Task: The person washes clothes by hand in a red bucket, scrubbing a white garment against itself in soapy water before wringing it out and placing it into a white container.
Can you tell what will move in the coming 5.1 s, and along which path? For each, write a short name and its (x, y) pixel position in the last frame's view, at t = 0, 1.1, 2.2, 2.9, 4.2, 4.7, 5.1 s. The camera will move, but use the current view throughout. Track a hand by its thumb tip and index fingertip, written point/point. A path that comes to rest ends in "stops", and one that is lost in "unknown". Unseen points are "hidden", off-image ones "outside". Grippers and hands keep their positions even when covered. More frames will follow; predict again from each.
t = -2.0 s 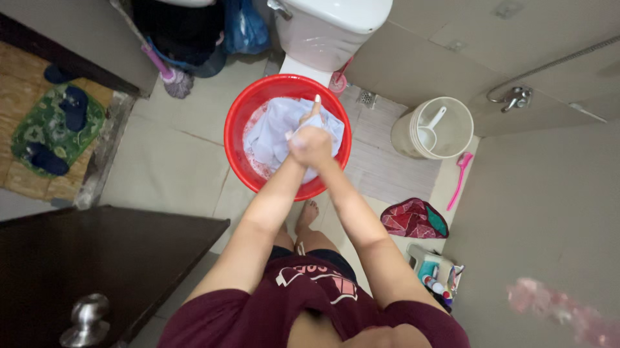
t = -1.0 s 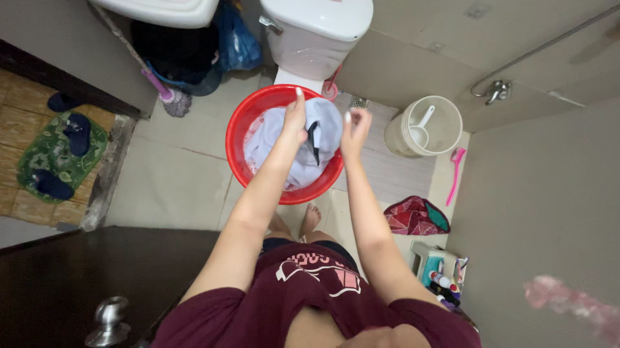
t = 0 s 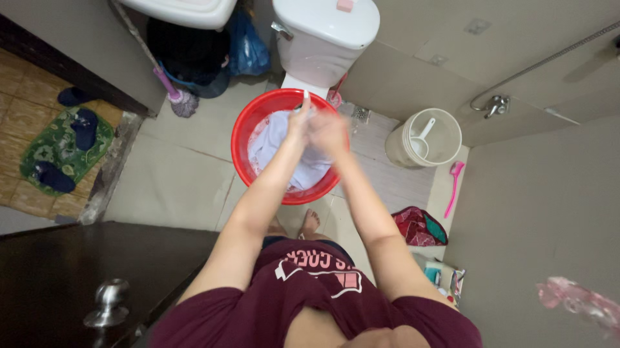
white garment with black trim: (302, 153) (293, 138) (305, 145) (297, 138) (309, 140) (306, 136) (304, 136)
left hand: (312, 101)/(314, 101) (316, 108)/(313, 122) (297, 94)/(306, 108) (279, 79)/(286, 84) (333, 111)/(330, 107) (319, 91)/(315, 98) (309, 83)/(302, 66)
right hand: (312, 128)/(315, 126) (285, 151)/(294, 155) (333, 93)/(326, 107) (319, 122)/(321, 112) (341, 114)/(349, 97) (345, 96)/(344, 81) (340, 98)/(340, 91)

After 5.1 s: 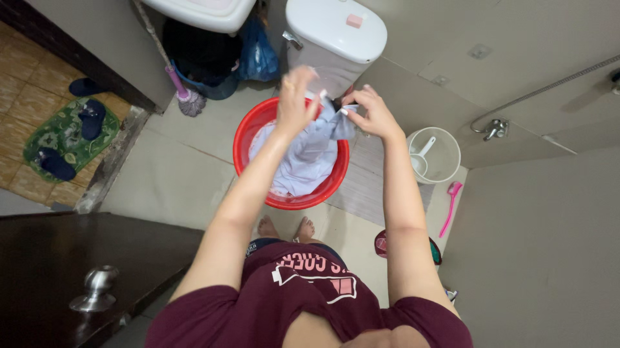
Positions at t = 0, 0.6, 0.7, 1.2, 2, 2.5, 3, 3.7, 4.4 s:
white garment with black trim: (309, 147) (303, 154) (290, 154) (301, 153) (314, 153) (314, 144) (307, 153) (311, 154) (298, 157)
left hand: (318, 97)/(312, 80) (319, 110)/(324, 124) (323, 112)/(328, 122) (317, 120)/(322, 121) (314, 109)/(323, 122) (323, 109)/(328, 107) (313, 112)/(321, 112) (308, 113)/(318, 119) (324, 165)/(336, 150)
right hand: (346, 112)/(346, 106) (334, 114)/(338, 108) (300, 143)/(307, 140) (321, 110)/(326, 115) (331, 97)/(338, 110) (332, 137)/(330, 129) (309, 120)/(312, 119) (333, 92)/(330, 100) (286, 141)/(295, 139)

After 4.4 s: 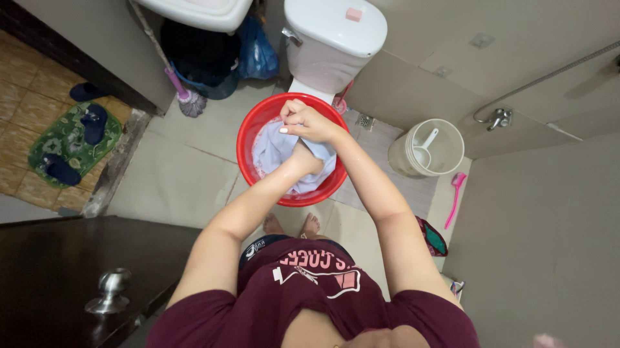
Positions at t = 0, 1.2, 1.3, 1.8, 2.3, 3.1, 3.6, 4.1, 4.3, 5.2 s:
white garment with black trim: (295, 152) (316, 145) (317, 145) (314, 134) (302, 149) (299, 148) (289, 161) (291, 166) (290, 162) (292, 142)
left hand: (322, 159)/(334, 144) (318, 133)/(321, 105) (323, 139)/(323, 109) (281, 97)/(301, 97) (312, 102)/(322, 111) (274, 113)/(274, 131) (280, 135)/(266, 123) (281, 143)/(274, 134) (290, 124)/(288, 130) (304, 113)/(313, 122)
right hand: (283, 135)/(292, 133) (347, 100)/(337, 100) (351, 97)/(340, 97) (357, 107)/(349, 107) (320, 120)/(322, 117) (314, 119)/(323, 124) (289, 138)/(290, 120) (282, 140)/(291, 124) (292, 123)/(295, 115) (317, 122)/(321, 119)

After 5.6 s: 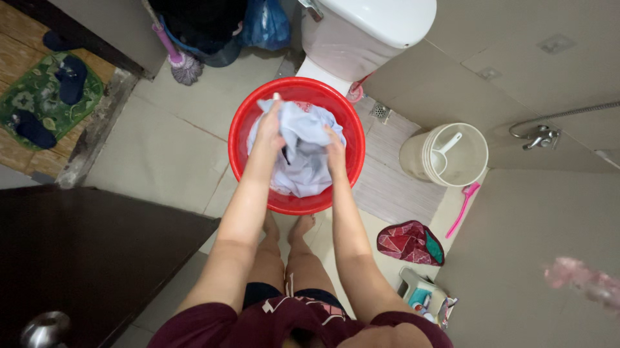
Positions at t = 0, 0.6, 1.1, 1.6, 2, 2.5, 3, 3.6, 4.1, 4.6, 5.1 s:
left hand: (284, 101)/(296, 107) (314, 125)/(318, 133) (313, 110)/(317, 119) (323, 131)/(329, 128) (319, 134)/(326, 140) (337, 125)/(334, 143) (317, 115)/(324, 126) (318, 110)/(323, 122) (323, 115)/(324, 110) (296, 95)/(302, 99) (310, 107)/(313, 121)
right hand: (320, 143)/(322, 129) (307, 140)/(314, 142) (349, 135)/(354, 126) (320, 133)/(323, 135) (327, 138)/(330, 145) (352, 125)/(345, 121) (317, 118)/(320, 117) (308, 132)/(313, 137) (329, 124)/(334, 111) (307, 127)/(315, 116) (302, 125)/(302, 124)

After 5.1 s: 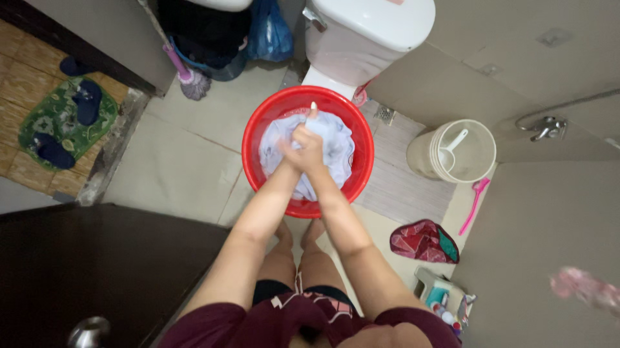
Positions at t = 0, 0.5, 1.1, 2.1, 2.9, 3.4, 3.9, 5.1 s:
white garment with black trim: (308, 153) (308, 157) (301, 158) (305, 160) (309, 153) (311, 159) (309, 156) (301, 172)
left hand: (309, 116)/(313, 129) (306, 117)/(318, 121) (318, 125)/(328, 131) (337, 142)/(335, 137) (285, 118)/(293, 115) (316, 142)/(319, 146) (280, 120)/(287, 127) (289, 140)/(271, 136)
right hand: (301, 133)/(301, 132) (332, 130)/(335, 125) (320, 130)/(323, 133) (347, 134)/(343, 123) (332, 135)/(330, 127) (343, 126)/(342, 126) (332, 157)/(329, 145) (300, 149)/(303, 129)

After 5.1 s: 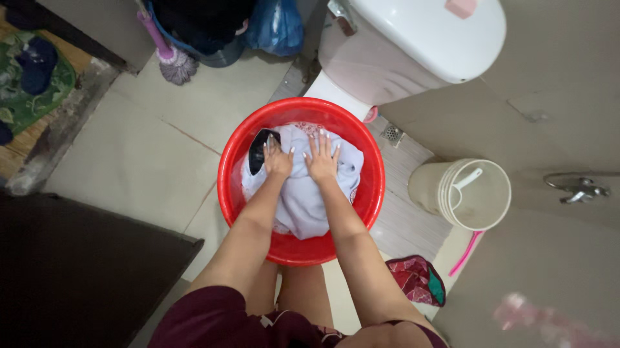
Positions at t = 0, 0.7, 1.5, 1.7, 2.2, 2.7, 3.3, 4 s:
white garment with black trim: (302, 179) (300, 174) (308, 168) (311, 164) (303, 168) (313, 164) (307, 165) (325, 172)
left hand: (295, 145)/(276, 137) (275, 121)/(284, 127) (298, 117)/(308, 127) (281, 111)/(295, 119) (318, 135)/(325, 141) (290, 110)/(305, 116) (326, 142)/(332, 146) (327, 126)/(333, 147)
right hand: (305, 155)/(312, 136) (326, 139)/(322, 134) (338, 146)/(345, 149) (341, 170)/(339, 160) (319, 151)/(321, 154) (345, 169)/(350, 155) (318, 155)/(322, 156) (366, 129)/(369, 137)

